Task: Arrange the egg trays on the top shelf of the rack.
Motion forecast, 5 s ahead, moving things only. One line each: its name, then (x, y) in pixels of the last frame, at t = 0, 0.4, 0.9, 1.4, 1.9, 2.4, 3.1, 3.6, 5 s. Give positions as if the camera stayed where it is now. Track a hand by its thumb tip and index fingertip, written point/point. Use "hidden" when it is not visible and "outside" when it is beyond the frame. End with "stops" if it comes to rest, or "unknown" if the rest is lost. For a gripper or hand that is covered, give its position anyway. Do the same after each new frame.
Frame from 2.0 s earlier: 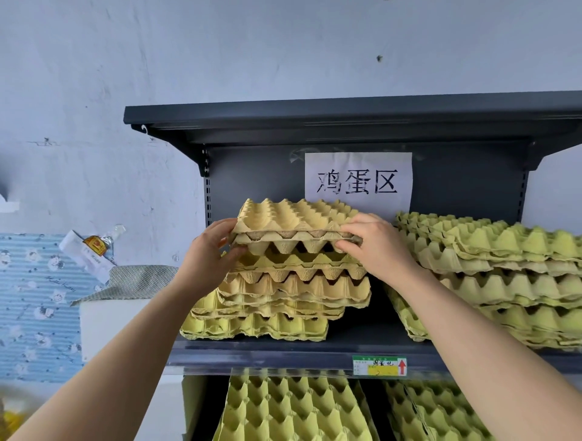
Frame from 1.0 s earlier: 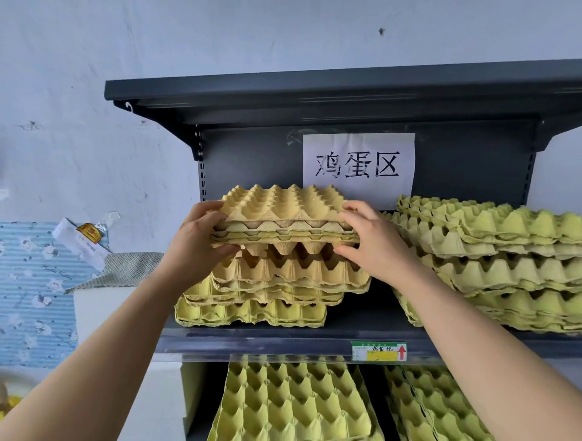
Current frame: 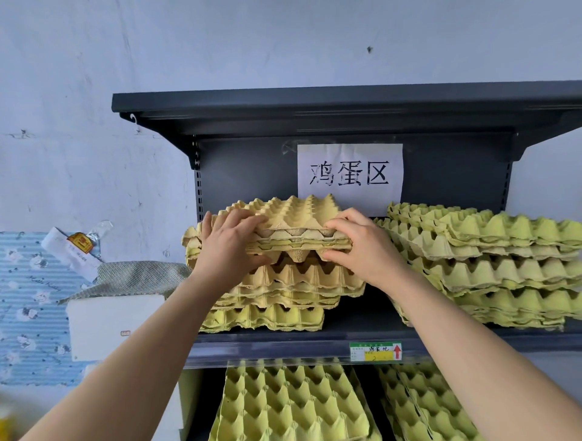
stack of tan egg trays: (277, 253) (274, 254) (276, 251) (277, 259) (272, 260) (280, 267) (281, 251) (257, 261) (248, 279)
left hand: (274, 256)/(266, 218) (255, 255)/(252, 228) (232, 252)/(231, 219) (257, 267)/(251, 220) (237, 270)/(231, 239) (246, 288)/(216, 233) (245, 274)/(213, 219) (219, 289)/(189, 231) (227, 306)/(195, 249)
right hand: (321, 251)/(322, 225) (349, 251)/(341, 195) (321, 262)/(313, 210) (275, 265)/(272, 216) (314, 274)/(314, 230) (326, 278)/(345, 222) (327, 257)/(348, 226) (299, 271)/(319, 238) (302, 268)/(315, 250)

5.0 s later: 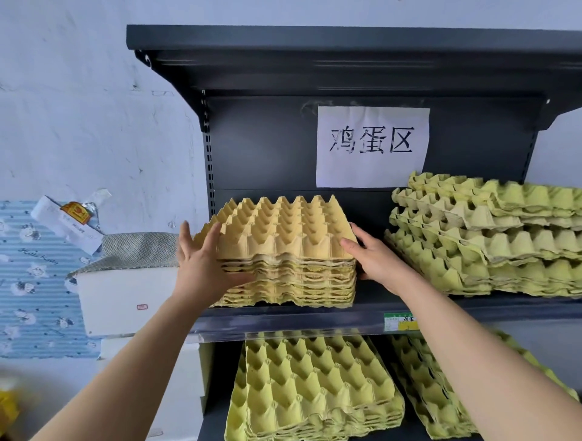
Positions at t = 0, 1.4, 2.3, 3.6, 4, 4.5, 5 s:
stack of tan egg trays: (280, 250) (280, 251) (278, 250) (443, 246) stops
stack of green and beige egg trays: (491, 235) (491, 235) (491, 235) (470, 233) (463, 226) (460, 236) (456, 234)
left hand: (260, 278)/(220, 218) (265, 210)/(253, 199) (276, 210)/(270, 204) (518, 198)/(498, 181) (495, 201)/(476, 177) (516, 220)/(471, 189) (506, 232)/(466, 199)
right hand: (338, 238)/(347, 220) (306, 203)/(310, 194) (316, 208)/(319, 207) outside outside outside/(576, 190) (578, 230)/(575, 199)

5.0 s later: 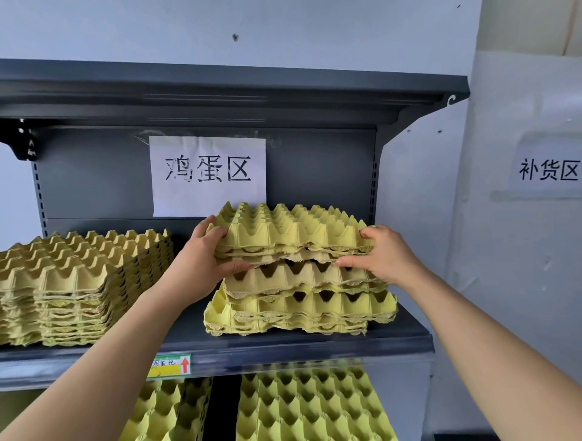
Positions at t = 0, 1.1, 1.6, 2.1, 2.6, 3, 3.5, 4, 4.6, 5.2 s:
stack of green and beige egg trays: (298, 264) (314, 255) (307, 268) (306, 271) (307, 277) (314, 278) (310, 263) (287, 280) (295, 280) (295, 288)
left hand: (250, 264)/(229, 230) (266, 242)/(254, 202) (273, 276)/(241, 241) (255, 288)/(234, 237) (262, 300)/(245, 254) (270, 315)/(254, 265) (263, 292)/(251, 243) (240, 316)/(230, 265) (245, 248)/(234, 238) (267, 243)/(260, 233)
right hand: (334, 260)/(357, 228) (363, 254)/(384, 221) (350, 274)/(362, 242) (348, 280)/(365, 233) (352, 298)/(373, 251) (355, 314)/(375, 263) (360, 289)/(379, 239) (333, 313)/(353, 264) (340, 249)/(347, 238) (319, 240)/(322, 229)

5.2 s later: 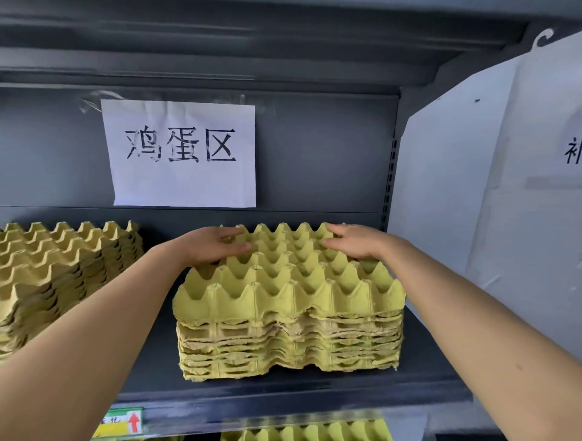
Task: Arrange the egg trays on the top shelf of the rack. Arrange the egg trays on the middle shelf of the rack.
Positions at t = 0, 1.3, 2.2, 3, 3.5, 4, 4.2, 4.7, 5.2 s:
stack of green and beige egg trays: (289, 300) (295, 275) (327, 263) stops
left hand: (254, 245)/(247, 230) (243, 338)/(224, 269) outside outside outside outside outside outside outside
right hand: (322, 240)/(325, 224) (300, 323)/(304, 268) outside outside outside outside outside outside outside/(139, 440)

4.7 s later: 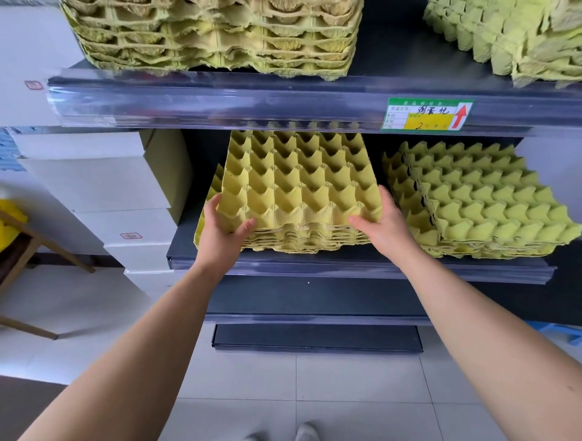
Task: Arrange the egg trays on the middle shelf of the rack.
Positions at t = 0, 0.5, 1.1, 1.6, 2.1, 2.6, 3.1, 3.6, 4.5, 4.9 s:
stack of yellow-green egg trays: (296, 189) (277, 187) (278, 194) (279, 195) (267, 192) (263, 196) (269, 198) (272, 198) (244, 194) (244, 194)
stack of yellow-green egg trays: (477, 198) (477, 198) (477, 198) (477, 198) (477, 198) (477, 198) (477, 198) (477, 198) (466, 200) (451, 200)
left hand: (255, 219)/(223, 194) (230, 207)/(201, 182) (234, 218)/(207, 196) (227, 203)/(210, 192) (206, 195)/(191, 184) (206, 202)/(192, 198) (228, 186)/(213, 169) (250, 191)/(243, 168) (436, 222)/(421, 211) (469, 219)/(440, 206)
right hand: (350, 214)/(381, 182) (322, 207)/(354, 178) (317, 218)/(350, 194) (319, 212)/(350, 192) (309, 205)/(340, 181) (296, 214)/(327, 194) (295, 195)/(321, 175) (291, 195)/(306, 172) (496, 221)/(496, 204) (542, 230)/(560, 213)

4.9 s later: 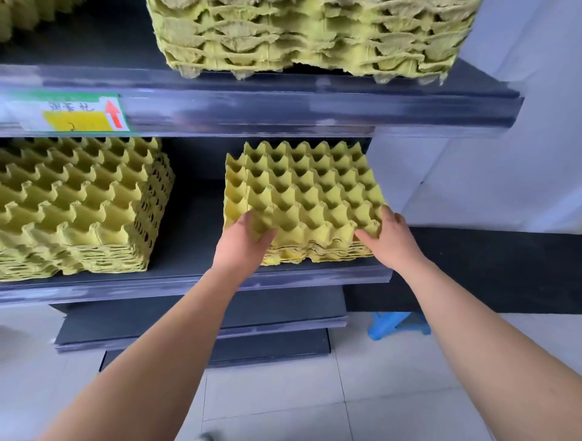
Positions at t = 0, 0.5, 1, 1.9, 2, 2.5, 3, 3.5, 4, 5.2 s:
stack of yellow-green egg trays: (305, 202) (306, 199) (298, 199) (294, 201) (296, 200) (319, 198) (312, 194) (303, 200) (303, 204) (288, 206)
left hand: (273, 226)/(255, 212) (263, 215)/(250, 201) (249, 225)/(232, 208) (235, 235)/(223, 205) (238, 232)/(221, 203) (267, 231)/(249, 208) (263, 229)/(245, 207) (261, 232)/(241, 219) (266, 229)/(242, 222) (244, 225)/(220, 215)
right hand: (355, 231)/(379, 212) (365, 225)/(380, 211) (354, 225)/(372, 205) (350, 224)/(372, 201) (352, 222)/(374, 198) (379, 226)/(400, 203) (372, 226)/(394, 202) (355, 233)/(377, 212) (355, 237)/(374, 216) (331, 235)/(360, 205)

